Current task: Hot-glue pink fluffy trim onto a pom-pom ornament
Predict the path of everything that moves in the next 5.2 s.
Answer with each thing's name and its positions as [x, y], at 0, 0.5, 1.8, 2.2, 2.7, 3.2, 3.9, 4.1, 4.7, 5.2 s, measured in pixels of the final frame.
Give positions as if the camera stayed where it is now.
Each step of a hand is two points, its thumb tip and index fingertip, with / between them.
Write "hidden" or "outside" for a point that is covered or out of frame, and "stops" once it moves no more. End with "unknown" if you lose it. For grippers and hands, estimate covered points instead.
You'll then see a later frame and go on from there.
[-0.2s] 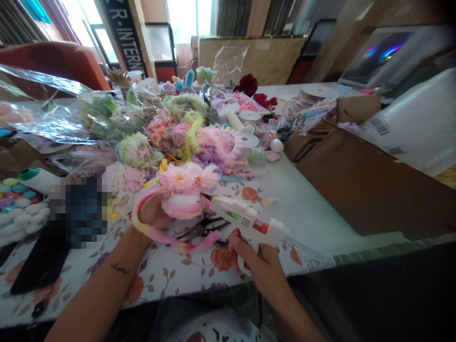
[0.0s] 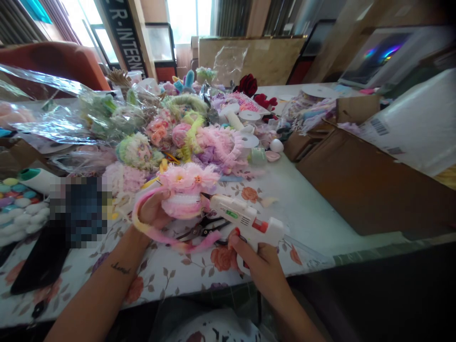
pink fluffy pom-pom ornament: [185, 191] [185, 190] [186, 190] [186, 190] [184, 185] [183, 184] [170, 173] [165, 170] [162, 169] [173, 175]
white hot glue gun: [247, 219] [246, 220] [248, 221] [247, 218] [338, 206] [323, 187] stops
pink and yellow fluffy trim strip: [158, 236] [158, 236] [158, 236] [158, 236] [153, 234] [153, 232] [156, 242] [157, 246] [167, 236] [189, 228]
left hand: [170, 190]/[182, 177] [170, 191]/[183, 179] [170, 189]/[182, 177] [171, 190]/[183, 182] [171, 183]/[181, 177] [169, 180]/[177, 178] unknown
right hand: [228, 231]/[235, 265] [227, 233]/[235, 266] [229, 233]/[236, 261] [230, 230]/[227, 232] [314, 209]/[309, 213] [310, 195]/[310, 198] [195, 209]/[198, 213] [158, 205]/[177, 203] [183, 198]/[187, 190] [187, 192]/[195, 192]

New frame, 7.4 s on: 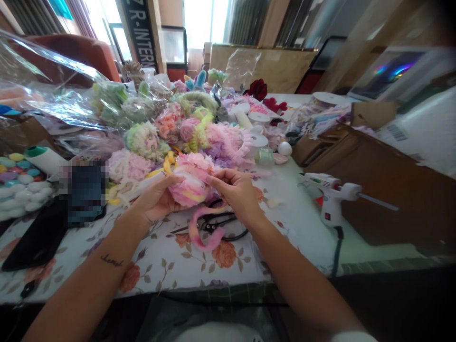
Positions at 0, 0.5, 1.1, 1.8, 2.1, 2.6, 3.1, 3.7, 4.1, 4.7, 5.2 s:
left hand: [185, 179]/[188, 174] [184, 179]/[189, 175] [183, 178]/[188, 175] [187, 182]/[189, 178] [186, 182]/[189, 178] [187, 181]/[189, 178] [190, 184]/[193, 180] [192, 183]/[193, 181] stops
right hand: [204, 176]/[211, 184] [205, 177]/[210, 182] [207, 180]/[207, 183] [207, 187]/[209, 189] [208, 186]/[208, 190] [208, 185]/[204, 188] [208, 182]/[205, 184] [208, 183]/[205, 182] [209, 182]/[205, 182] [207, 184]/[205, 185] [206, 180]/[204, 178]

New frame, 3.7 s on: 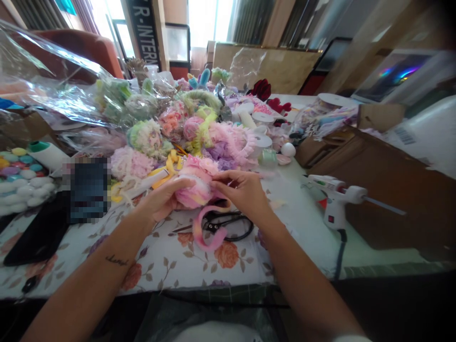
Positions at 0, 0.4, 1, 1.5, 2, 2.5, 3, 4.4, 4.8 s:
left hand: [196, 182]/[196, 180] [199, 183]/[198, 180] [199, 184]/[197, 183] [198, 182]/[197, 180] [200, 183]/[198, 179] [201, 184]/[198, 180] stops

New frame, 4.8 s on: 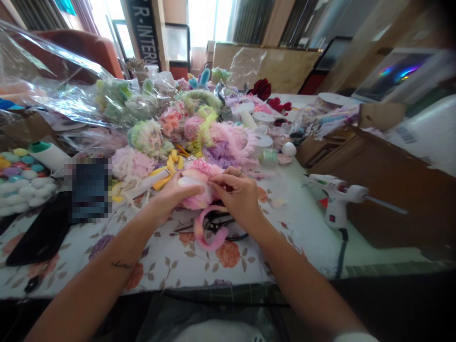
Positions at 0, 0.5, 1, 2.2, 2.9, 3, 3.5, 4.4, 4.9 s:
pink fluffy pom-pom ornament: [197, 183] [197, 183] [196, 180] [202, 169] [195, 173] stops
pink and yellow fluffy trim strip: [200, 218] [201, 217] [200, 218] [205, 213] [207, 217] [207, 217] [207, 218] [210, 193] [209, 192]
left hand: [204, 186]/[196, 173] [204, 187]/[196, 174] [203, 183]/[192, 168] [198, 178]/[201, 167] [195, 178]/[191, 167] [197, 181]/[191, 166] [197, 184]/[189, 174] [201, 185]/[194, 170] [201, 181]/[199, 168]
right hand: [211, 180]/[207, 182] [212, 180]/[208, 185] [211, 185]/[197, 178] [199, 182]/[200, 172] [191, 196]/[204, 175] [190, 197]/[204, 176] [189, 197]/[204, 173] [187, 198]/[200, 177] [186, 195]/[200, 175]

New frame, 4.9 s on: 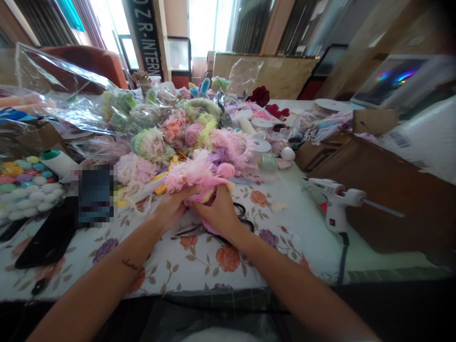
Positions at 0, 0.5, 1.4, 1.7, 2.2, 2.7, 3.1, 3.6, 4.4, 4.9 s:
pink fluffy pom-pom ornament: [197, 178] [195, 178] [194, 177] [194, 177] [196, 177] [196, 175] [196, 176] [192, 176] [185, 174] [192, 175]
pink and yellow fluffy trim strip: [209, 197] [210, 196] [207, 197] [207, 198] [206, 220] [206, 219] [205, 219] [207, 221] [207, 209] [177, 214]
left hand: [202, 186]/[199, 173] [202, 188]/[194, 170] [196, 184]/[194, 173] [196, 184]/[195, 173] [191, 182]/[191, 172] [196, 186]/[199, 175] [195, 184]/[195, 173] [198, 182]/[196, 172] [193, 178]/[188, 168] [189, 177]/[193, 184]
right hand: [187, 199]/[201, 180] [186, 201]/[202, 182] [189, 200]/[200, 181] [191, 198]/[204, 179] [192, 197]/[203, 177] [197, 192]/[202, 176] [193, 196]/[205, 177] [191, 199]/[201, 182] [221, 182]/[219, 185] [180, 223]/[173, 223]

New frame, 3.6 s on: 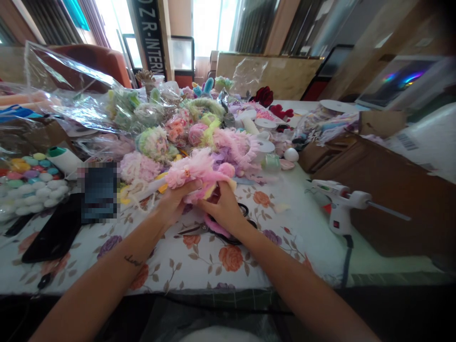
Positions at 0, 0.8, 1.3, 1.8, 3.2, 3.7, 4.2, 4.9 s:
pink fluffy pom-pom ornament: [196, 176] [189, 173] [196, 174] [196, 174] [189, 172] [186, 170] [184, 169] [164, 159]
black-handled scissors: [217, 226] [217, 226] [217, 226] hidden hidden hidden hidden [240, 211]
pink and yellow fluffy trim strip: [210, 220] [211, 208] [180, 213] [182, 223] [183, 220] [183, 219] [182, 219] [181, 209]
left hand: [202, 181]/[200, 172] [197, 177]/[191, 167] [193, 176]/[197, 183] [197, 177]/[194, 178] unknown
right hand: [194, 198]/[204, 181] [225, 182]/[223, 185] [184, 222]/[176, 222] [210, 193]/[201, 182] [195, 203]/[191, 180] [195, 197]/[201, 171] [208, 187]/[210, 172] [254, 212]/[248, 210]

